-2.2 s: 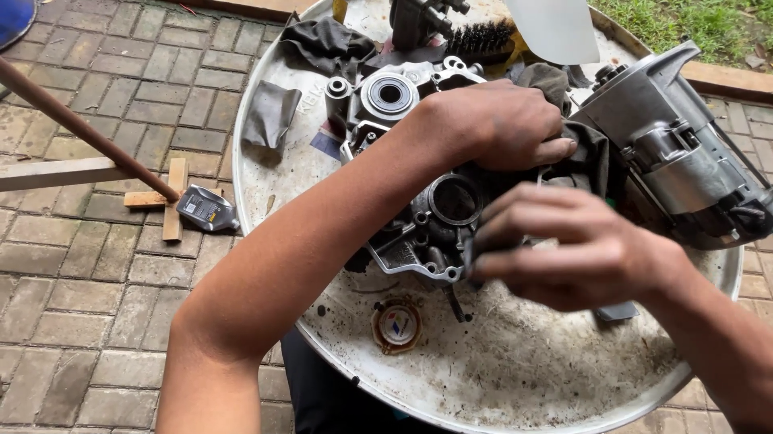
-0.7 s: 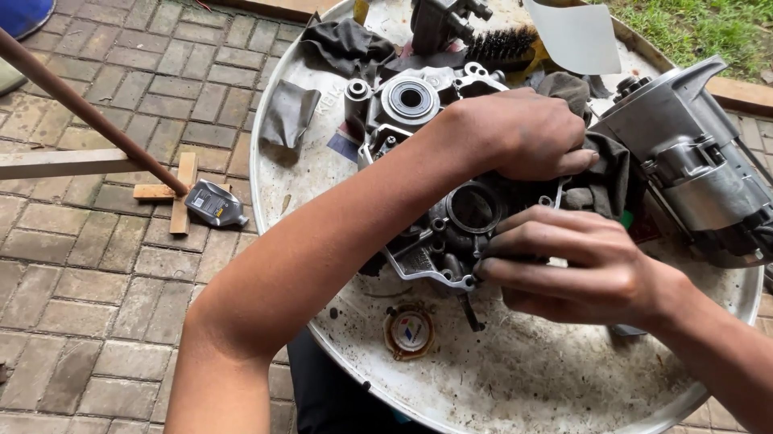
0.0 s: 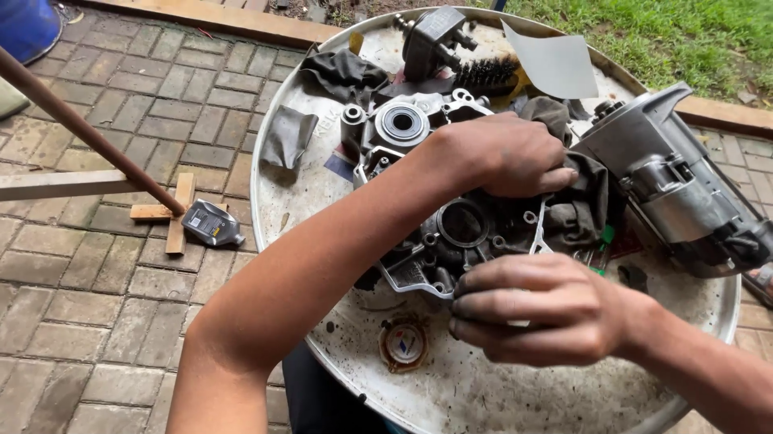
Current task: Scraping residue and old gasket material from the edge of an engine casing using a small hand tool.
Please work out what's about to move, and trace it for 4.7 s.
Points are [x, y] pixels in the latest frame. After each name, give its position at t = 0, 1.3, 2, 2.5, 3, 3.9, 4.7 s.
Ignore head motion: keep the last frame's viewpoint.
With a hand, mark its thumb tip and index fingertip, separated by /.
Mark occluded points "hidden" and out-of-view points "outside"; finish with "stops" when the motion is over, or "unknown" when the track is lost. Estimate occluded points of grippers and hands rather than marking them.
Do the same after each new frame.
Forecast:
small folded piece of gray sandpaper: [457, 313] [477, 297] [479, 284] [475, 296] [478, 284] [481, 283] [505, 311]
right hand: [482, 346]/[467, 330] [502, 339]/[480, 312] [509, 313]/[478, 292] [503, 332]/[474, 307] [505, 317]/[478, 294] [511, 324]/[478, 298] [525, 348]/[487, 329]

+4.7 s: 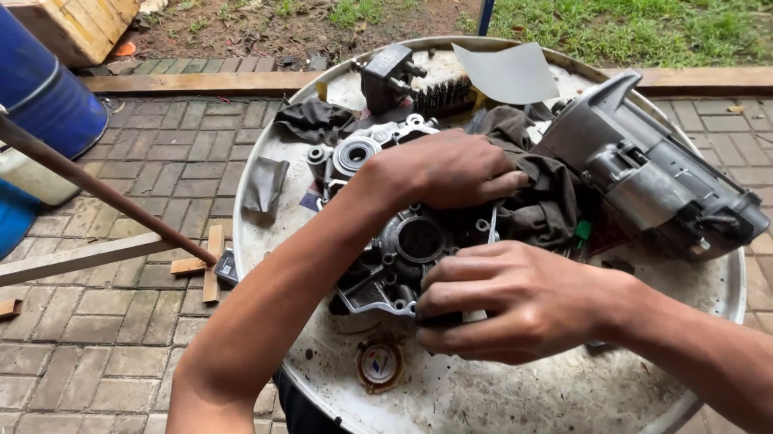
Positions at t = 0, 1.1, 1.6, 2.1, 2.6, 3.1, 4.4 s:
small folded piece of gray sandpaper: [435, 319] [416, 304] [408, 320] [407, 330] [396, 332] [399, 325] [448, 243]
left hand: [529, 184]/[481, 194] [530, 180]/[492, 188] [532, 180]/[495, 186] [533, 180]/[496, 189] [532, 180]/[491, 188] [533, 181]/[497, 185] [524, 181]/[486, 196]
right hand: [451, 353]/[423, 339] [444, 326]/[450, 315] [428, 341]/[453, 334] [424, 351]/[404, 336] [414, 356]/[399, 343] [403, 348]/[417, 343] [448, 264]/[429, 257]

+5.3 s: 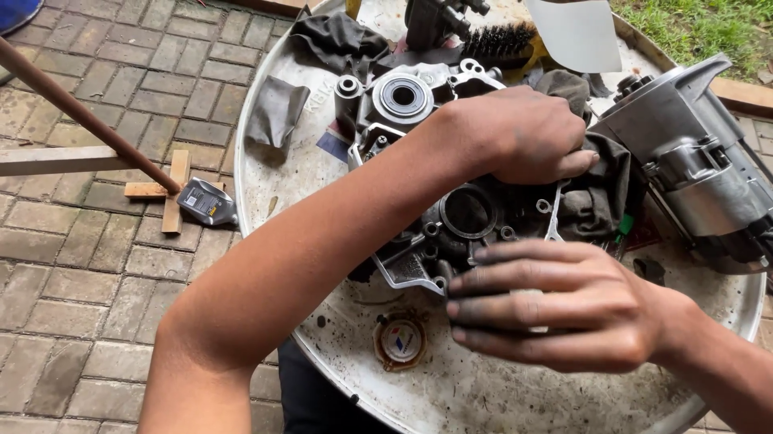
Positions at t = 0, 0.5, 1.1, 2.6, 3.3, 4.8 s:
small folded piece of gray sandpaper: [457, 316] [464, 328] [450, 277] [454, 303] [453, 308] [451, 290]
right hand: [505, 348]/[460, 339] [506, 341]/[465, 338] [489, 309]/[452, 295] [477, 327]/[458, 322] [471, 326]/[457, 321] [479, 311]/[456, 302]

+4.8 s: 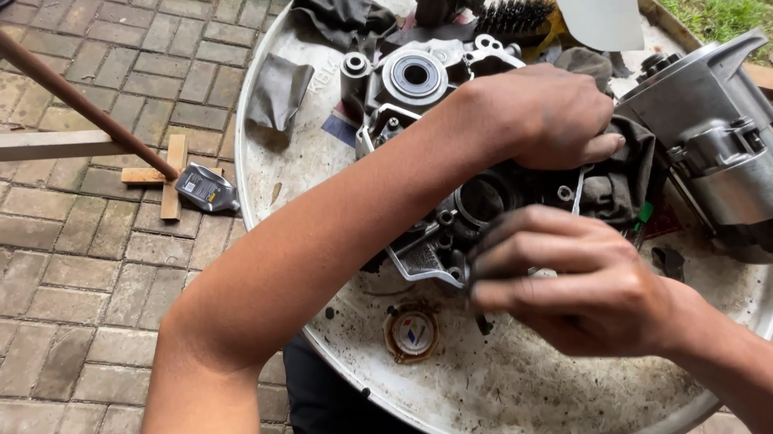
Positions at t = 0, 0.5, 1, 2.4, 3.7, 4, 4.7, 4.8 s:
small folded piece of gray sandpaper: [473, 282] [478, 314] [476, 322] [499, 272] [498, 273] [500, 266] stops
right hand: [505, 304]/[478, 295] [516, 328]/[484, 327] [519, 330]/[484, 333] [535, 294]/[501, 278] [527, 315]/[499, 285] [522, 298]/[496, 276] [529, 296]/[498, 267] [522, 301]/[497, 277]

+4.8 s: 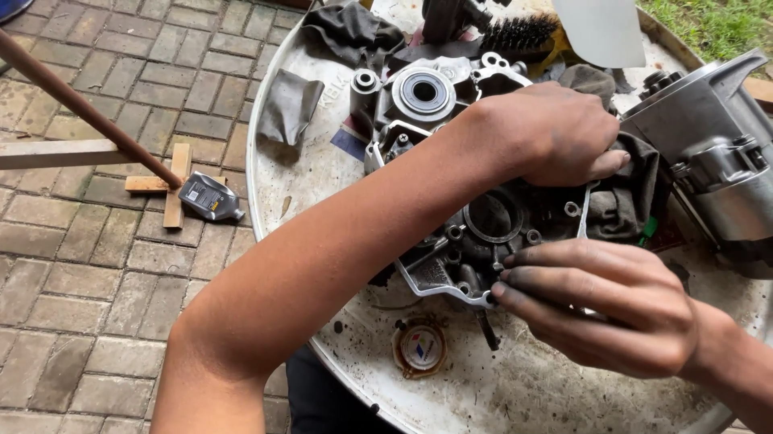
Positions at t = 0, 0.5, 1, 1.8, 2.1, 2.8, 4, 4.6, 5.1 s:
small folded piece of gray sandpaper: [510, 282] [500, 286] [498, 280] [499, 300] [498, 306] [502, 295] [506, 297] [512, 326] [559, 271]
left hand: [632, 160]/[578, 154] [633, 160]/[585, 154] [633, 159]/[578, 156] [632, 161]/[574, 157] [634, 162]/[572, 162] stops
right hand: [532, 321]/[507, 296] [529, 324]/[501, 307] [541, 319]/[503, 301] [512, 336]/[494, 326] [516, 350]/[492, 338] [522, 332]/[496, 315] [558, 341]/[510, 314] [556, 345]/[516, 325] [574, 296]/[536, 282]

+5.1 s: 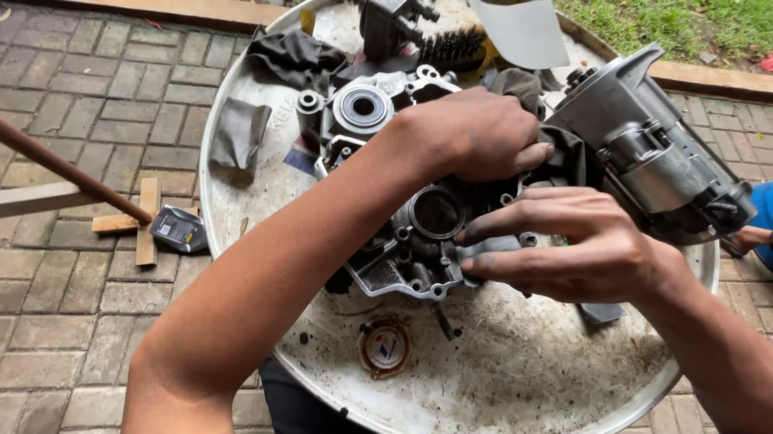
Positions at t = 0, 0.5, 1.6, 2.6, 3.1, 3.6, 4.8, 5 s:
small folded piece of gray sandpaper: [488, 256] [495, 273] [424, 290] [431, 297] [418, 297] [428, 287] [416, 295] [438, 292]
left hand: [553, 150]/[504, 159] [553, 151]/[502, 160] [551, 152]/[505, 154] [558, 154]/[513, 151] [559, 158]/[525, 150] stops
right hand: [502, 277]/[470, 269] [502, 291]/[474, 269] [421, 304]/[426, 295] [427, 307]/[426, 301] [414, 314]/[412, 309] [422, 298]/[420, 284] [413, 301]/[411, 287] [432, 302]/[438, 291]

